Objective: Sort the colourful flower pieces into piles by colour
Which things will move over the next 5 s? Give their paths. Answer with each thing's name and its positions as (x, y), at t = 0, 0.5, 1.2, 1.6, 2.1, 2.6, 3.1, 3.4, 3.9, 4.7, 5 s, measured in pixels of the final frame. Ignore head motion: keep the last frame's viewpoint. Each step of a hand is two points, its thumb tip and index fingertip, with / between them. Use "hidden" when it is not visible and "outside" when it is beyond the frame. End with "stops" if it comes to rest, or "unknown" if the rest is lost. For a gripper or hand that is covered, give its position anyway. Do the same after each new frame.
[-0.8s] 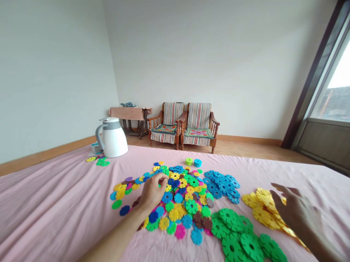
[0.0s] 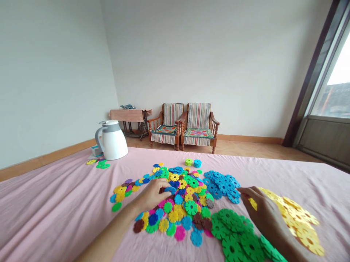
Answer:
large blue flower piece: (171, 190) (197, 216) (237, 194) (248, 192) stops
large blue flower piece: hidden hidden hidden hidden hidden hidden (158, 185) (197, 200) hidden hidden hidden
large green flower piece: (191, 207) (191, 207) (191, 207) (191, 207) (191, 207) (191, 207) (191, 207) (191, 207) (191, 207) (193, 210) (203, 215)
left hand: (172, 194)/(172, 197) (199, 224)/(202, 207) (157, 185)/(150, 176) (134, 205)/(137, 193) (128, 201)/(135, 199) (131, 202)/(142, 193) (159, 185)/(159, 182) (201, 197)/(196, 194) (188, 194)/(188, 194) (195, 214)/(199, 210) (201, 212)/(201, 215)
right hand: (241, 195)/(236, 192) (202, 216)/(205, 223) (235, 195)/(233, 197) (233, 195)/(230, 198) (233, 196)/(230, 199) (231, 199)/(229, 203) (229, 198)/(226, 202) (219, 206)/(213, 203) (231, 191)/(230, 190) (225, 200)/(222, 201) (207, 218)/(203, 212)

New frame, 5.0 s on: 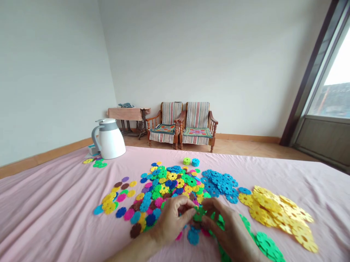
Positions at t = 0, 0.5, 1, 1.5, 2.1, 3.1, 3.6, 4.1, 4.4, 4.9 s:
left hand: (198, 211)/(198, 214) (206, 242)/(212, 225) (195, 227)/(200, 228) (180, 212)/(188, 216) (156, 201)/(159, 204) (158, 223)/(164, 200) (161, 216)/(158, 194) (159, 198)/(163, 188) (168, 191)/(173, 191) (185, 214)/(188, 199)
right hand: (204, 218)/(199, 212) (236, 208)/(239, 218) (214, 230)/(208, 217) (221, 218)/(216, 212) (222, 210)/(218, 211) (220, 211)/(219, 215) unknown

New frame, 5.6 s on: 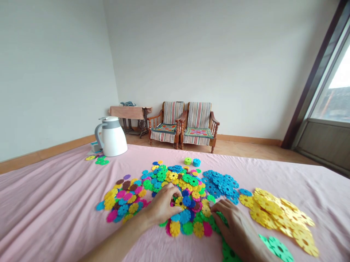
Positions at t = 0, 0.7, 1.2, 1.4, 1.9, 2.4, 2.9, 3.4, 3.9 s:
large yellow flower piece: (179, 202) (200, 218) hidden hidden hidden hidden hidden hidden hidden
left hand: (179, 210)/(181, 200) (199, 216)/(197, 216) (182, 207)/(182, 207) (181, 225)/(184, 216) (179, 208)/(182, 207) (176, 203)/(179, 205) (176, 201)/(180, 204) (167, 195)/(171, 197) (158, 190)/(162, 192)
right hand: (214, 212)/(212, 218) (206, 217)/(204, 218) unknown

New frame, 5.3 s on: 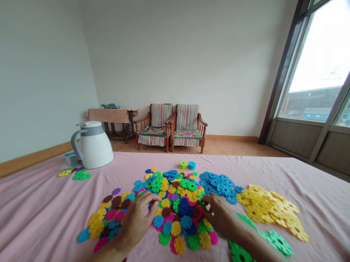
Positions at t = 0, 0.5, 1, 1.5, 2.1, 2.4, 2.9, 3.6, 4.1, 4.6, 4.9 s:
left hand: (158, 202)/(161, 203) (158, 203)/(163, 204) (158, 216)/(166, 216) (150, 200)/(150, 205) outside/(212, 257) (179, 241)/(184, 228) (147, 207)/(145, 212) (164, 219)/(162, 225) (169, 231)/(170, 234) (190, 261)/(197, 247) (152, 225)/(158, 229)
right hand: (207, 210)/(203, 209) (199, 205)/(190, 204) (198, 218)/(188, 215) (199, 214)/(191, 212) (198, 214)/(191, 212) (200, 213)/(194, 214) (206, 236)/(200, 223) (210, 230)/(197, 215) (203, 231)/(191, 222) (194, 215)/(188, 218) (195, 215)/(190, 219)

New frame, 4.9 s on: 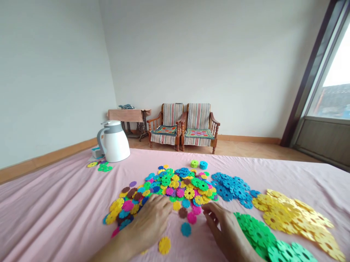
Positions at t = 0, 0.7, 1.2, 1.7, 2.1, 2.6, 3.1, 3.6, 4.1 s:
large green flower piece: hidden hidden (190, 213) (216, 204) hidden hidden hidden hidden hidden
left hand: (165, 216)/(170, 220) (165, 196)/(166, 197) (195, 216)/(187, 213) (171, 198)/(163, 208) (155, 193)/(159, 192) (168, 187)/(172, 177) (164, 178)/(166, 178) (166, 170)/(164, 173) (208, 203)/(212, 202)
right hand: (207, 212)/(202, 215) (207, 213)/(204, 220) (197, 222)/(194, 223) (217, 204)/(227, 214) (245, 207)/(262, 219) (232, 208)/(237, 217) (232, 207)/(236, 216) (235, 204)/(238, 213) (240, 196)/(244, 205)

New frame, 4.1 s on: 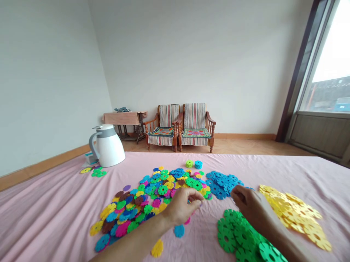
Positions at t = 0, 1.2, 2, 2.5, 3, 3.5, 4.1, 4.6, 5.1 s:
large blue flower piece: hidden hidden hidden hidden (159, 193) (175, 195) (202, 211) hidden hidden
left hand: (201, 203)/(205, 202) (194, 197)/(195, 188) (157, 183)/(161, 179) (160, 196)/(161, 191) (160, 202)/(162, 191) (180, 195)/(178, 190) (199, 211)/(197, 202) (160, 177)/(164, 172) (159, 186)/(163, 186)
right hand: (232, 194)/(236, 203) (214, 205)/(210, 205) (226, 190)/(225, 190) (224, 193)/(223, 194) (222, 196)/(220, 197) (211, 201)/(209, 201) (205, 206)/(207, 209) (223, 191)/(221, 193) (219, 196)/(217, 198)

